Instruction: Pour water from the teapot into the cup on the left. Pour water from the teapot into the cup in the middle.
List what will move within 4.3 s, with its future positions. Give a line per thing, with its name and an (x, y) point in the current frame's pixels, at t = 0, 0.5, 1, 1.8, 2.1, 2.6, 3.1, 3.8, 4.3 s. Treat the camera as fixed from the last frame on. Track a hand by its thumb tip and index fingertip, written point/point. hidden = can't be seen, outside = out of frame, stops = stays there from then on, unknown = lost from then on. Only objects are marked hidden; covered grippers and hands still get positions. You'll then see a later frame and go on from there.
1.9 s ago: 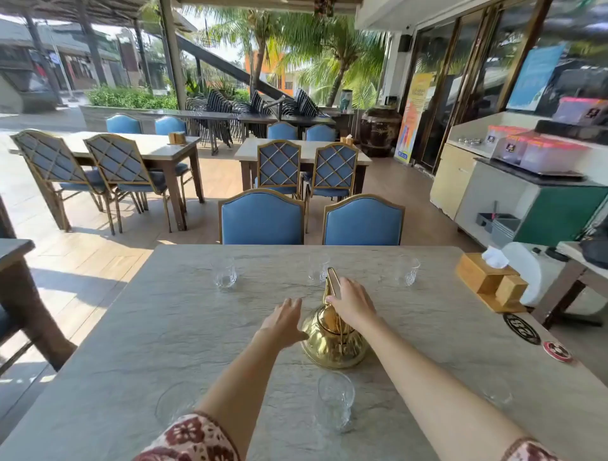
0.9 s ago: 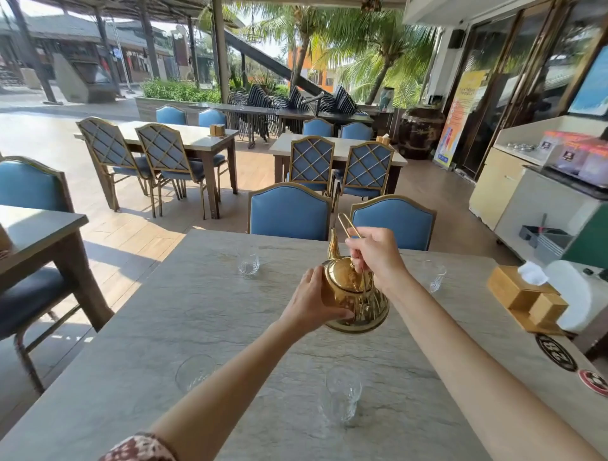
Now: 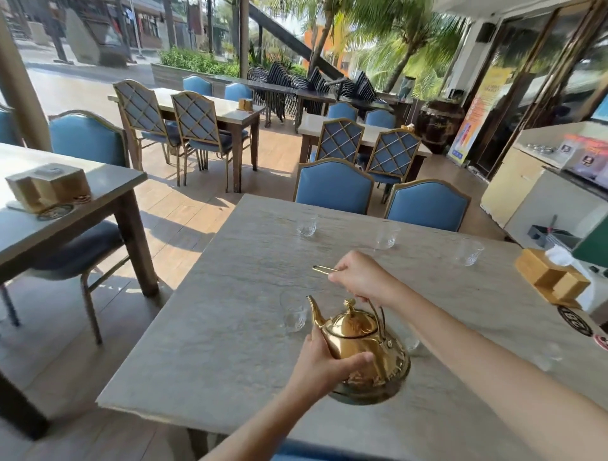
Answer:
golden teapot: (362, 354) (363, 346) (366, 339) (373, 335) (374, 335) (371, 336) (367, 334) (362, 340) (407, 337)
left hand: (381, 358)/(340, 324) (387, 337)/(343, 325) (387, 323)/(347, 335) (398, 321)/(358, 339) (399, 320)/(364, 337) (384, 318)/(360, 339) (382, 315)/(356, 331) (377, 327)/(348, 337) (428, 342)/(374, 316)
right hand: (331, 276)/(338, 287) (325, 270)/(340, 272) (322, 268)/(335, 274) (326, 264)/(339, 270) (326, 263)/(339, 271) (327, 264)/(336, 269) (325, 265)/(332, 268) (323, 268)/(333, 272) (388, 248)/(397, 264)

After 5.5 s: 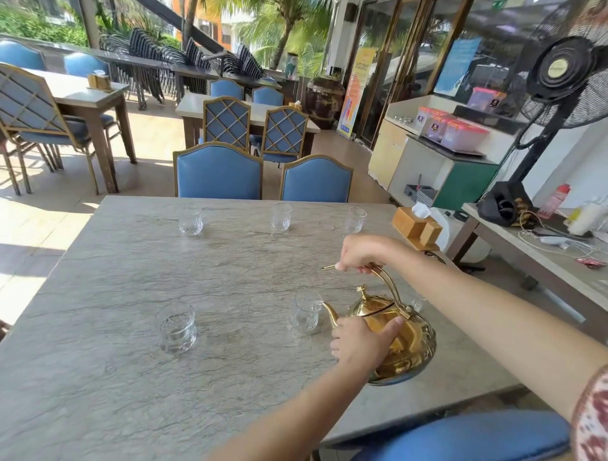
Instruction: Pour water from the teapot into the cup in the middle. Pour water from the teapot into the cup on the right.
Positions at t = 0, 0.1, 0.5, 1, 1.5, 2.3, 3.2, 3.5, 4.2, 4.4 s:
golden teapot: (389, 338) (391, 338) (392, 337) (393, 335) (392, 331) (396, 329) (452, 312) (495, 319) (512, 315) (512, 316)
left hand: (407, 314)/(361, 336) (411, 309)/(361, 335) (410, 313)/(363, 333) (409, 310)/(363, 328) (402, 307)/(359, 321) (404, 304)/(365, 317) (477, 303)/(414, 284) (523, 310)/(457, 300) (529, 296)/(475, 310) (525, 298)/(474, 309)
right hand: (340, 268)/(349, 271) (341, 268)/(349, 273) (342, 268)/(348, 270) (340, 265)/(346, 270) (342, 263)/(347, 267) (340, 258)/(348, 264) (434, 233)/(435, 243) (461, 250)/(469, 255) (459, 258)/(468, 260) (460, 257)/(463, 260)

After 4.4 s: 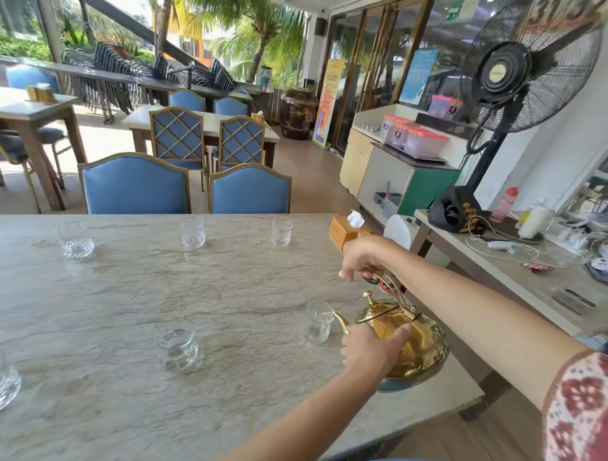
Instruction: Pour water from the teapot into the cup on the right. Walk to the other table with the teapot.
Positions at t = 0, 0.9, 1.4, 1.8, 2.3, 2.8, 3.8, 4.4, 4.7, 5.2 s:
golden teapot: (399, 343) (407, 339) (405, 334) (400, 340) (410, 370) (562, 394) (506, 273) (422, 227) (387, 207) (346, 177)
left hand: (408, 322)/(367, 335) (415, 317)/(373, 330) (414, 314)/(373, 331) (408, 323)/(364, 332) (422, 387)/(369, 337) (556, 416)/(501, 345) (506, 288)/(470, 260) (424, 237)/(394, 222) (390, 217)/(363, 205) (347, 185)/(326, 178)
right hand: (347, 275)/(353, 277) (348, 268)/(358, 275) (346, 267)/(357, 274) (345, 269)/(354, 277) (401, 295)/(403, 305) (564, 336)/(569, 351) (504, 245)/(503, 251) (414, 206)/(411, 207) (381, 190)/(380, 190) (338, 165)/(338, 164)

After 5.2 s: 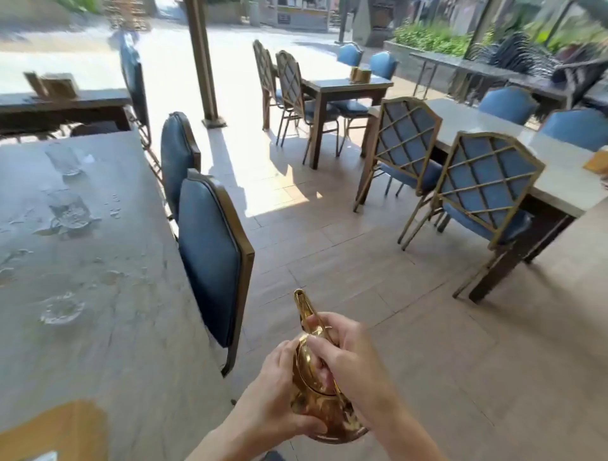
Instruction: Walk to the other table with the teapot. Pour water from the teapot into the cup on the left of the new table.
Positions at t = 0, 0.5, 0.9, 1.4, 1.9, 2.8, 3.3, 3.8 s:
golden teapot: (323, 392) (224, 304) (180, 255) (156, 215) (120, 209) (58, 184) (64, 184) (74, 188)
left hand: (330, 416)/(306, 325) (239, 331)/(175, 299) (192, 273)/(109, 275) (168, 221)/(102, 245) (117, 207)/(88, 240) (41, 156)/(51, 213) (45, 164)/(56, 199) (57, 183)/(74, 193)
right hand: (307, 331)/(298, 326) (192, 269)/(187, 274) (143, 227)/(137, 230) (105, 196)/(105, 203) (41, 217)/(57, 208) outside outside/(3, 211) (6, 233)/(10, 221)

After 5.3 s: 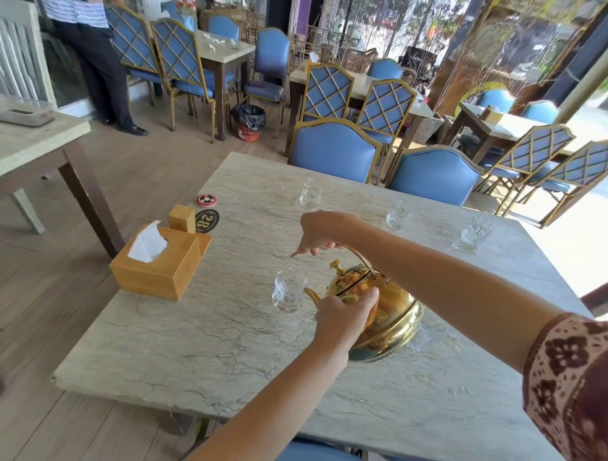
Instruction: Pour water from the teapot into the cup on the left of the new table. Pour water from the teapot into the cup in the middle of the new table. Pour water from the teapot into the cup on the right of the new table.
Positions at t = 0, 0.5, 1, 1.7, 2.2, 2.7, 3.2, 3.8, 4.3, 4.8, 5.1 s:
golden teapot: (373, 313) (366, 329) (495, 370) (570, 392) (564, 371) (569, 363) (561, 360) (555, 358) (553, 368) (545, 399) outside
left hand: (383, 285)/(368, 301) (393, 314)/(341, 312) (519, 365)/(440, 320) (582, 356)/(548, 402) (571, 340)/(538, 373) (585, 330)/(519, 335) (568, 325)/(517, 335) (585, 322)/(537, 345) (573, 336)/(531, 355) (571, 391)/(488, 352) outside/(566, 351)
right hand: (300, 248)/(315, 253) (323, 247)/(336, 258) (463, 251)/(472, 269) (477, 292)/(490, 303) (469, 290)/(483, 296) (471, 286)/(480, 289) (468, 285)/(477, 286) (457, 283)/(469, 283) (459, 283)/(470, 287) (511, 294)/(522, 312) (607, 296)/outside

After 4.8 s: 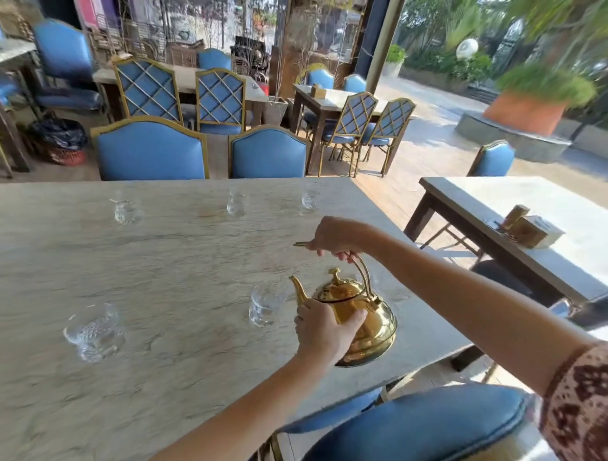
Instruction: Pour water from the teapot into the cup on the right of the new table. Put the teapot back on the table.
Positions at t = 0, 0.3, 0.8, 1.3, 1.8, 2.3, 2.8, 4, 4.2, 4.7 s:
golden teapot: (351, 321) (401, 304) (463, 283) (457, 265) (456, 258) (452, 259) (450, 259) (463, 288) (465, 301) (389, 295)
left hand: (362, 306)/(313, 302) (413, 292)/(359, 275) (483, 267)/(429, 271) (465, 246)/(426, 259) (461, 239)/(429, 256) (459, 240)/(432, 265) (454, 241)/(430, 263) (472, 278)/(437, 284) (479, 296)/(429, 290) (395, 301)/(349, 273)
right hand: (309, 245)/(323, 256) (368, 220)/(378, 234) (404, 228)/(413, 235) (394, 228)/(401, 231) (392, 228)/(397, 228) (390, 232)/(394, 231) (393, 232)/(396, 230) (410, 243)/(428, 251) (415, 247)/(434, 249) (354, 226)/(371, 235)

